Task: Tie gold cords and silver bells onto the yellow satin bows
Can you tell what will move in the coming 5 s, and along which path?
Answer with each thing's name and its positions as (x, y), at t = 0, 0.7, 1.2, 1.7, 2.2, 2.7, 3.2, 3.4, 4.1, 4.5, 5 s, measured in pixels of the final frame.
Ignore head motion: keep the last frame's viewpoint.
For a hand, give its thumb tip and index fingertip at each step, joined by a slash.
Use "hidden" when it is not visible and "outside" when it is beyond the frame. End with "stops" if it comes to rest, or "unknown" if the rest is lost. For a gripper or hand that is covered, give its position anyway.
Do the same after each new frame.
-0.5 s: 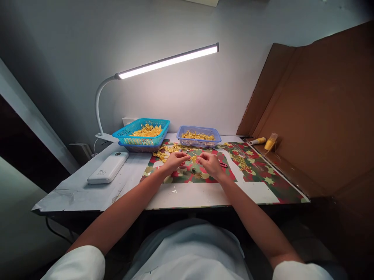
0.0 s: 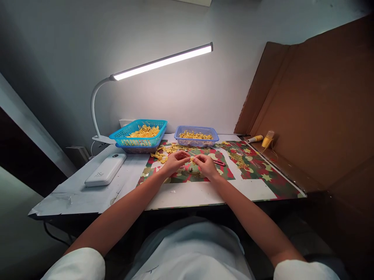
right hand: (193, 158)/(193, 162) (195, 161)/(197, 165) (196, 160)/(197, 163) (195, 160)/(198, 164) (194, 160)/(197, 164) (192, 161)/(194, 165) (199, 158)/(201, 165) (198, 158)/(200, 165) (196, 160)/(198, 166) stops

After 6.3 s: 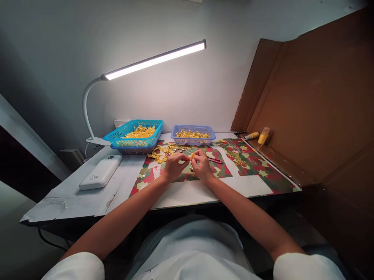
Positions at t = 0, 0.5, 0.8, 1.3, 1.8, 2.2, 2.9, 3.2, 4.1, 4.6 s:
yellow satin bow with silver bell: (192, 157) (191, 156) (191, 156) (192, 157) (191, 156) (191, 157) (192, 158) (192, 159) (191, 164) (193, 170)
thin gold cord: hidden hidden hidden hidden hidden hidden hidden hidden (207, 143) (204, 155)
right hand: (192, 159)/(193, 166) (192, 159)/(196, 166) (191, 159)/(195, 166) (192, 157)/(192, 164) (188, 161)/(191, 155) (188, 161)/(193, 159) (189, 160)/(194, 162) (191, 156)/(192, 161) (224, 112)/(227, 115) (218, 135)/(219, 135)

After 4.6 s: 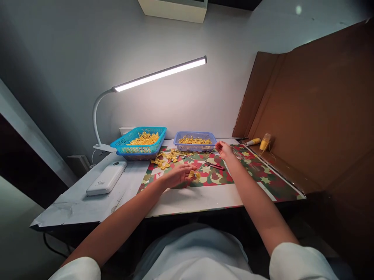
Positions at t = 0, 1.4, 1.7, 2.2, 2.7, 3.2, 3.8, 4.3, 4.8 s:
yellow satin bow with silver bell: (195, 176) (195, 186) (189, 188) (194, 190) (196, 193) stops
thin gold cord: (206, 161) (198, 166) (196, 168) (193, 167) (191, 168) (193, 173) stops
left hand: (194, 169)/(195, 169) (192, 193)/(197, 189) (188, 190)/(190, 190) (193, 196)/(194, 192) (196, 194)/(192, 195) (199, 195)/(196, 200) (172, 162)/(170, 163) (170, 152)/(170, 155) (182, 149)/(179, 156)
right hand: (219, 142)/(220, 142) (204, 140)/(206, 143) (203, 143)/(204, 144) (196, 144)/(196, 144) (192, 148)/(191, 149) (189, 144)/(189, 144) (190, 151)/(189, 153) (187, 150)/(184, 146) (185, 151)/(184, 154)

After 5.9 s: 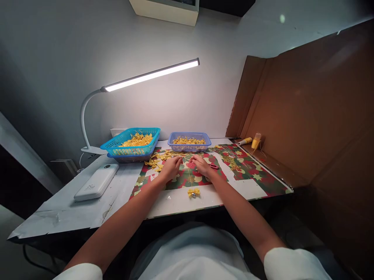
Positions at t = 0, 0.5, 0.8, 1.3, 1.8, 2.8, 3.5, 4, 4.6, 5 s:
left hand: (181, 159)/(182, 165) (183, 159)/(183, 163) (183, 159)/(182, 163) (183, 159)/(183, 160) (185, 158)/(185, 159) (186, 158)/(185, 159) (187, 160)/(189, 160) stops

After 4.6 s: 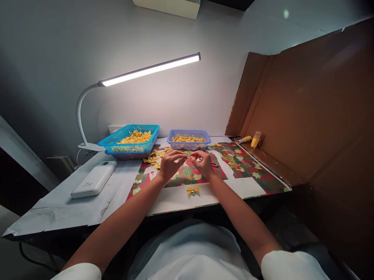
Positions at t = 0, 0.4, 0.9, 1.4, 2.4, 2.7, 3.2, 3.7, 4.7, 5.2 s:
yellow satin bow with silver bell: (193, 191) (193, 191) (193, 191) (193, 191) (193, 191) (194, 190) (190, 172) (188, 165) stops
thin gold cord: (190, 171) (190, 172) (190, 171) (189, 172) (190, 174) (190, 170) (189, 163) hidden hidden hidden
left hand: (188, 158)/(188, 158) (188, 158)/(188, 158) (189, 159)/(188, 158) (189, 159)/(187, 159) (190, 169)/(182, 173) (191, 193)/(186, 189) (193, 178)/(187, 177) (189, 166)/(185, 167) stops
right hand: (192, 157)/(189, 158) (189, 157)/(189, 161) (188, 158)/(189, 162) (189, 158)/(190, 163) (191, 158)/(192, 163) (192, 159)/(192, 162) (189, 160)/(191, 164) (188, 164)/(190, 167) stops

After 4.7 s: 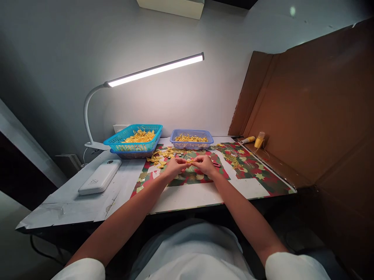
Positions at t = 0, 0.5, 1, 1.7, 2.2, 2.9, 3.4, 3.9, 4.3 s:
right hand: (191, 163)/(192, 166) (192, 163)/(193, 166) (191, 161)/(188, 162) (193, 165)/(191, 167) (195, 163)/(199, 167) (215, 158)/(220, 165) (203, 169)/(202, 174) unknown

